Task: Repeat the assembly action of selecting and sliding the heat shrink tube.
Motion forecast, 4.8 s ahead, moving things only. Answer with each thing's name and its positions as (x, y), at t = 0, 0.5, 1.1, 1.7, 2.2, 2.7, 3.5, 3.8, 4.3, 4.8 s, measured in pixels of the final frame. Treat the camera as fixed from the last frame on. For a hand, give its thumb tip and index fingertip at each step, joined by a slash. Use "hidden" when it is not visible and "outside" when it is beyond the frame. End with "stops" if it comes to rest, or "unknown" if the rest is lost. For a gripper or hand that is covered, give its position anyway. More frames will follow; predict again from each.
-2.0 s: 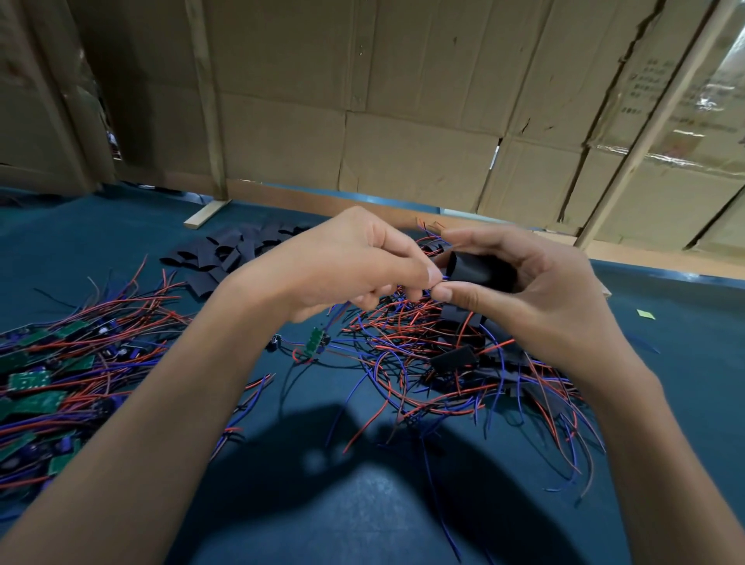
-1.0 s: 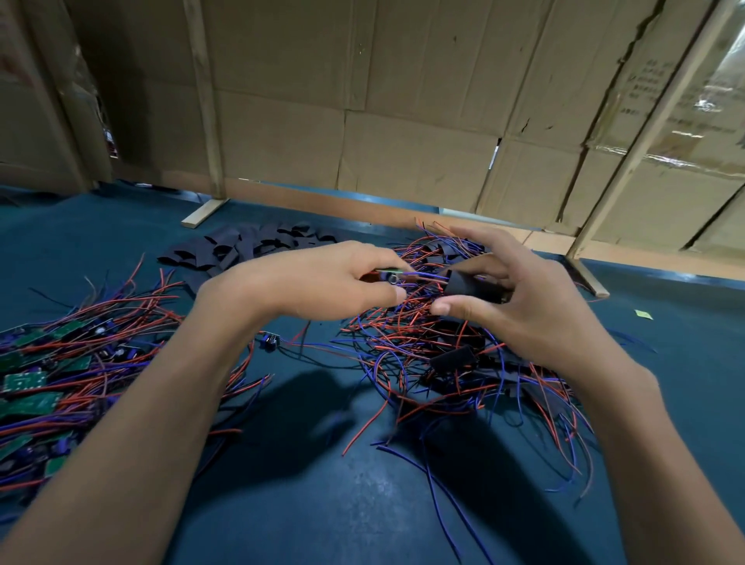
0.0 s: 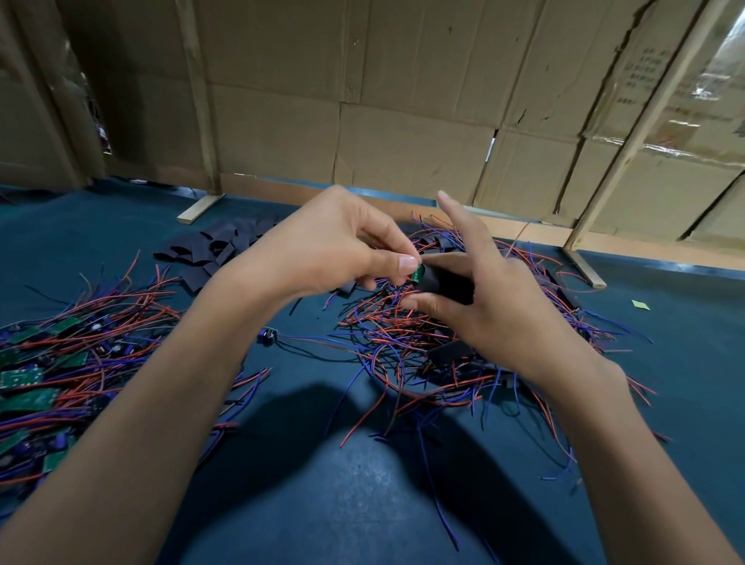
black heat shrink tube: (446, 283) (491, 261) (501, 271) (499, 264) hidden hidden hidden hidden hidden hidden
small green circuit board with wires: (417, 274) (463, 249) hidden hidden hidden hidden hidden hidden hidden hidden
small green circuit board with wires: (267, 337) (267, 337) (297, 281) (352, 181) (430, 284) (500, 270) hidden hidden (488, 273) (488, 273)
black heat shrink tube: hidden hidden hidden hidden hidden hidden hidden (316, 273) (361, 249) (359, 251)
left hand: (412, 264)/(414, 266) (333, 254)/(344, 233) (298, 289)/(307, 280) (365, 170)/(375, 170) (437, 269)/(435, 288) (263, 301)/(233, 290) (277, 301)/(246, 299) (312, 300)/(315, 280) (363, 272)/(366, 250) (360, 271)/(371, 236)
right hand: (407, 307)/(440, 194) (445, 265)/(456, 223) (497, 277)/(487, 246) (493, 205)/(466, 201) (423, 303)/(407, 269) (483, 232)/(448, 238) (443, 234)/(418, 249) (450, 247)/(445, 259) (440, 274)/(441, 280) (434, 283)/(444, 294)

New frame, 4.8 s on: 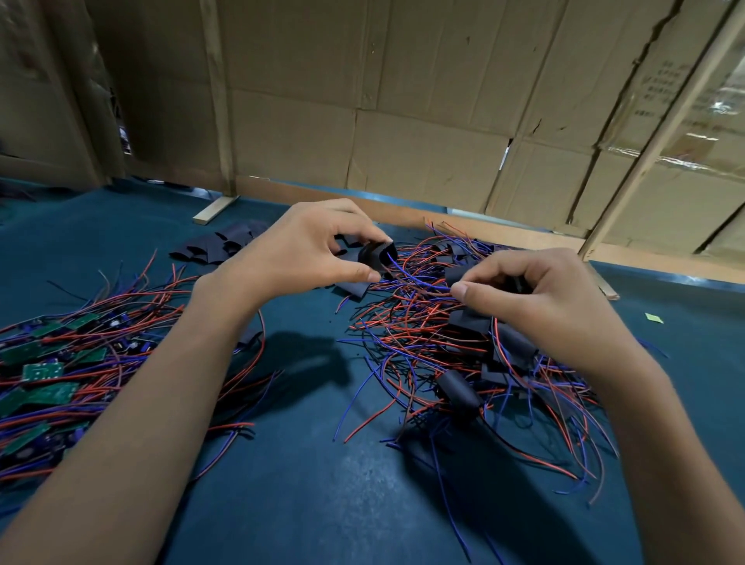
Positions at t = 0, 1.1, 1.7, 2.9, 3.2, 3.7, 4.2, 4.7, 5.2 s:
small green circuit board with wires: (512, 283) (440, 279) hidden hidden hidden hidden hidden hidden hidden
black heat shrink tube: (376, 256) (411, 278) (427, 280) hidden hidden hidden hidden hidden hidden
small green circuit board with wires: hidden hidden hidden (213, 379) (213, 379) (297, 309) (440, 252) (501, 196) (497, 205)
black heat shrink tube: hidden hidden hidden hidden hidden (263, 210) (330, 236) (357, 264) (355, 266)
left hand: (377, 276)/(388, 242) (424, 292)/(426, 273) (430, 294)/(437, 274) (245, 308)/(234, 293) (249, 300)/(235, 287) (279, 185)/(280, 187) (330, 263)/(342, 234) (353, 292)/(365, 263) (355, 290)/(368, 263)
right hand: (452, 290)/(461, 301) (451, 290)/(445, 277) (445, 289)/(443, 274) (372, 312)/(364, 302) (253, 384)/(231, 375) (283, 320)/(288, 315) (429, 267)/(411, 251) (480, 194)/(476, 188) (476, 202)/(473, 196)

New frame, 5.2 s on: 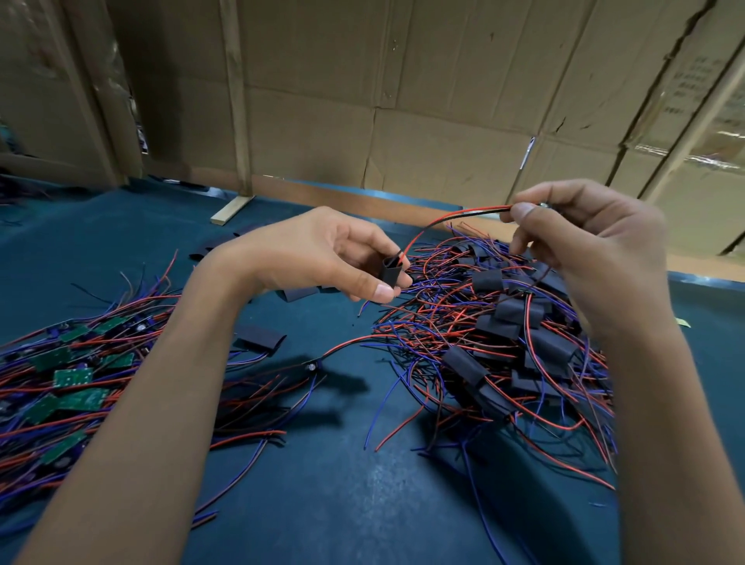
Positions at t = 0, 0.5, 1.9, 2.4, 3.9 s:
small green circuit board with wires: (542, 210) (504, 237) (449, 246) hidden hidden
black heat shrink tube: (390, 271) (395, 270) (427, 248) (448, 246) (549, 280)
black heat shrink tube: (258, 338) (258, 338) hidden hidden (278, 338)
left hand: (391, 296)/(401, 268) (397, 291)/(407, 267) (431, 267)/(451, 235) (421, 275)/(452, 204) (299, 330)/(285, 324)
right hand: (519, 207)/(516, 201) (473, 248)/(470, 229) (448, 259)/(442, 261) (463, 245)/(462, 260) (317, 373)/(300, 342)

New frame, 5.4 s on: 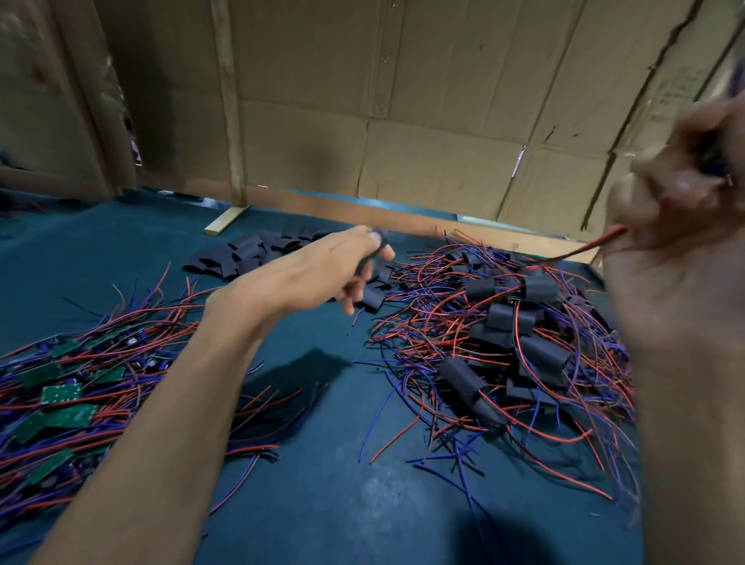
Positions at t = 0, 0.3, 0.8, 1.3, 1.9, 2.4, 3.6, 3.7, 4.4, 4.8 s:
small green circuit board with wires: (712, 154) (609, 213) (597, 218) (591, 230) (602, 224) (596, 220) hidden hidden hidden hidden
black heat shrink tube: (372, 248) (396, 242) (401, 244) (398, 247) (401, 270) (402, 258) (401, 254) (400, 253) (403, 269) (403, 253)
left hand: (380, 237)/(392, 264) (396, 262)/(406, 241) (398, 267)/(419, 238) (398, 272)/(414, 246) (404, 291)/(430, 257) (411, 282)/(414, 260) (409, 277)/(417, 245) (408, 277)/(416, 246) (413, 286)/(426, 266) (413, 255)/(422, 255)
right hand: (708, 115)/(675, 105) (554, 201)/(556, 198) (542, 204)/(549, 199) (534, 228)/(542, 215) (534, 219)/(548, 207) (536, 223)/(543, 212) (539, 236)/(533, 220) (542, 237)/(535, 220) (505, 228)/(509, 215) (436, 273)/(448, 259)

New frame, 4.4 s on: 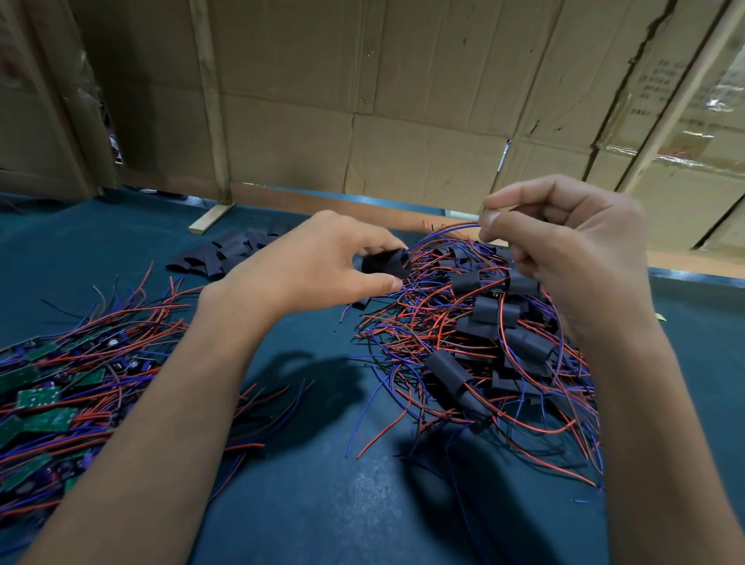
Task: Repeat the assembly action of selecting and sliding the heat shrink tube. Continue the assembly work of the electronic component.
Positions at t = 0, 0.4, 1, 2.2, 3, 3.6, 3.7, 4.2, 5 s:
small green circuit board with wires: hidden hidden (426, 262) (414, 274) (411, 269) hidden hidden hidden hidden
black heat shrink tube: (387, 263) (385, 247) (392, 261) (386, 302) (396, 271) (402, 265) (402, 264) (521, 280) (526, 283)
left hand: (396, 281)/(409, 261) (396, 249)/(404, 249) (406, 274)/(418, 251) (398, 294)/(412, 303) (404, 288)/(419, 266) (416, 281)/(418, 235) (418, 285)/(422, 230) (291, 293)/(283, 275) (287, 270)/(267, 241)
right hand: (484, 221)/(488, 207) (417, 266)/(431, 253) (449, 257)/(451, 252) (446, 271)/(443, 255) (429, 280)/(416, 276) (416, 259)/(415, 260) (416, 258)/(415, 262) (514, 254)/(527, 269) (346, 285)/(368, 274)

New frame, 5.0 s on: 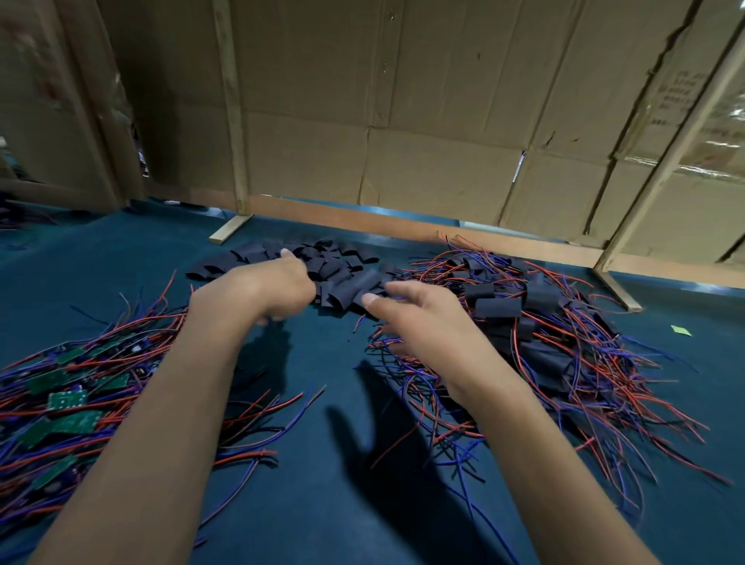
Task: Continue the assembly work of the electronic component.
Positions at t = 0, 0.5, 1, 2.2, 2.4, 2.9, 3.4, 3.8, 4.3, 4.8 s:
black heat shrink tube: hidden hidden (482, 285) (466, 307) (469, 296) (467, 292) (533, 297) (548, 299) (521, 292) (475, 277)
small green circuit board with wires: hidden hidden hidden (365, 308) (360, 307) (345, 316) hidden hidden hidden hidden
black heat shrink tube: hidden (342, 353) (351, 337) stops
left hand: (303, 280)/(284, 252) (434, 314)/(420, 254) (295, 415)/(288, 386) (393, 306)/(399, 318) (400, 292)/(401, 316) (416, 249)/(414, 275) (495, 294)/(479, 322) (512, 304)/(517, 319) (490, 281)/(484, 315) (484, 292)/(468, 284)
right hand: (360, 296)/(382, 285) (392, 314)/(377, 314) (476, 263)/(464, 263) (423, 261)/(402, 277) (427, 248)/(412, 259) (435, 232)/(421, 244) (582, 256)/(546, 254) (580, 256)/(560, 262) (554, 245)/(530, 263) (505, 236)/(457, 243)

